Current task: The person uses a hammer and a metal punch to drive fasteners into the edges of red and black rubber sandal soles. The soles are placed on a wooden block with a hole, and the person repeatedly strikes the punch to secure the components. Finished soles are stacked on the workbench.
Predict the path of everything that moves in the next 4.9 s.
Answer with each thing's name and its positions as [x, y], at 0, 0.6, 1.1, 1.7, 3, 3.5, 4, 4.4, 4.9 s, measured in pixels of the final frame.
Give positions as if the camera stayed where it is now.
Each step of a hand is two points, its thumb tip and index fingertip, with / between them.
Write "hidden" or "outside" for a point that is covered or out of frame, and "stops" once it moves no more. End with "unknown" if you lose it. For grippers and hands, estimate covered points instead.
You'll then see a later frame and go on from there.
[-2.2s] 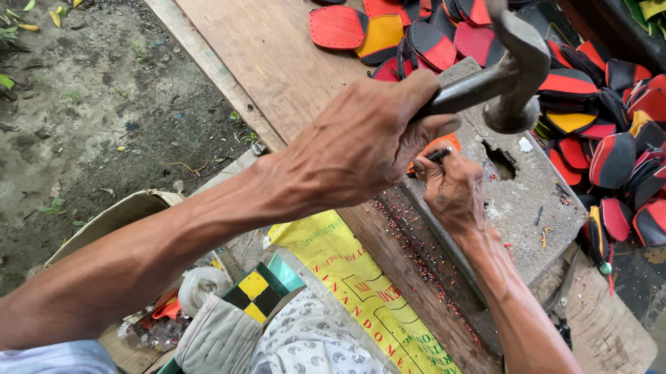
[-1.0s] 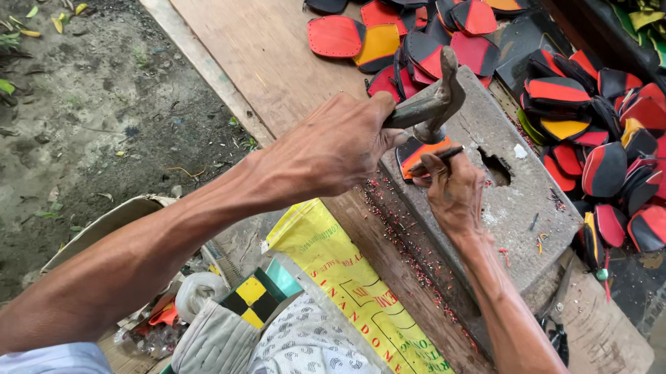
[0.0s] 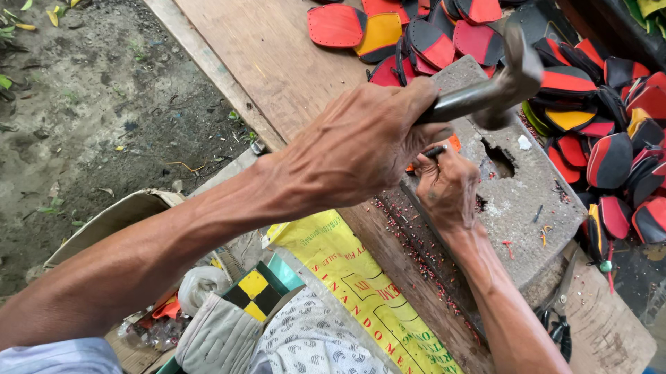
metal claw hammer: [453, 105] [481, 78] [296, 114] stops
thin metal punch: [430, 155] [443, 163] [453, 170] [490, 199] hidden hidden [584, 186] [550, 186] [513, 186]
orange and black sole piece: [437, 149] [437, 149] [437, 149] [486, 158] outside stops
red and black sole piece: [610, 160] [610, 160] [610, 160] [610, 160] [626, 184] [661, 168] [502, 152] [490, 161] [478, 162]
left hand: [439, 137]/[406, 121] [453, 116]/[442, 104] [313, 123]/[303, 108] [437, 193]/[445, 162] [468, 178]/[476, 146] [471, 175]/[482, 145] [475, 147]/[477, 138] [434, 113]/[457, 140] [456, 156]/[457, 137]
right hand: [419, 150]/[422, 156] [416, 152]/[420, 151] [456, 153]/[447, 166] [514, 188]/[494, 191] [582, 202]/[651, 188] [608, 188]/outside [530, 181]/[584, 147] [504, 180]/[498, 175] [541, 175]/[511, 172]

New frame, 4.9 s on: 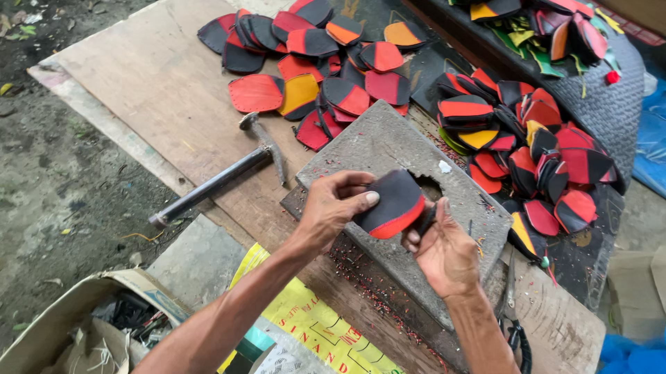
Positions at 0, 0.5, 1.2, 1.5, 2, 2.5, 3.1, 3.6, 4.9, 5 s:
thin metal punch: [425, 218] [435, 228] [449, 241] [473, 233] [455, 236] [450, 239] [445, 241] [498, 261] [456, 270] [456, 270]
red and black sole piece: [391, 204] [405, 219] [391, 219] [390, 218] [386, 209] [382, 219] [363, 226] [361, 228] [362, 240] [362, 239]
black-handled scissors: [509, 310] [509, 310] [509, 310] [509, 310] [509, 310] [509, 310] [509, 310] [509, 310] [590, 321] [617, 317]
left hand: [376, 199]/[376, 180] [364, 215]/[379, 203] [377, 217]/[377, 194] [375, 215]/[375, 193] [386, 221]/[388, 196] [378, 227]/[388, 197] [372, 213]/[377, 209] [370, 213]/[374, 212] [382, 229]/[398, 226] [379, 227]/[393, 222]
right hand: [443, 207]/[422, 206] [422, 223]/[417, 218] [446, 212]/[419, 217] [433, 227]/[433, 207] [428, 225]/[412, 230] [432, 223]/[415, 219] [422, 230]/[411, 216] [472, 242]/[491, 239] [604, 352]/[571, 350] [593, 362]/[577, 340]

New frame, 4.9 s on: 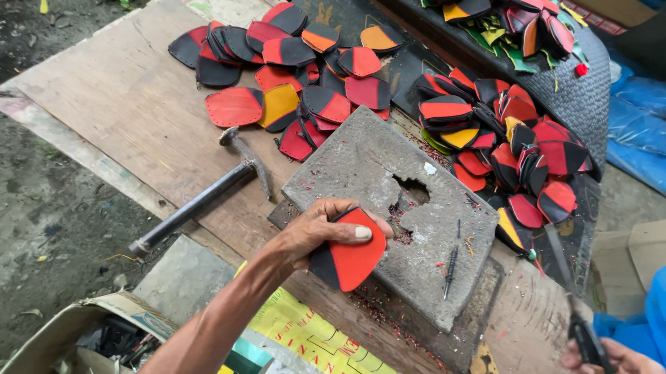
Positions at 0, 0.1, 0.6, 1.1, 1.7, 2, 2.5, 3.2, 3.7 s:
thin metal punch: [451, 271] [451, 271] [451, 271] [451, 271] [451, 271] [451, 271] [451, 271] [451, 271] [477, 249]
red and black sole piece: [348, 249] [347, 248] [352, 253] [354, 257] [355, 258] [355, 259] [348, 224] [335, 212] [342, 236]
black-handled scissors: [573, 301] [597, 296] [401, 309] [393, 308] [396, 308] [397, 308] [513, 290] [501, 316] [501, 316]
left hand: [367, 236]/[382, 230] [363, 234]/[377, 227] [369, 243]/[369, 237] [375, 250]/[372, 243] [375, 252]/[372, 245] [375, 253]/[373, 247] [359, 204]/[361, 202] [339, 200]/[340, 180] [341, 224]/[343, 208]
right hand: [589, 329]/[558, 330] [580, 340]/[563, 320] [400, 349]/[386, 341] [391, 340]/[393, 353] [394, 340]/[397, 357] [393, 340]/[400, 349] [502, 320]/[539, 321] [493, 304]/[509, 298] [460, 248]/[468, 230]

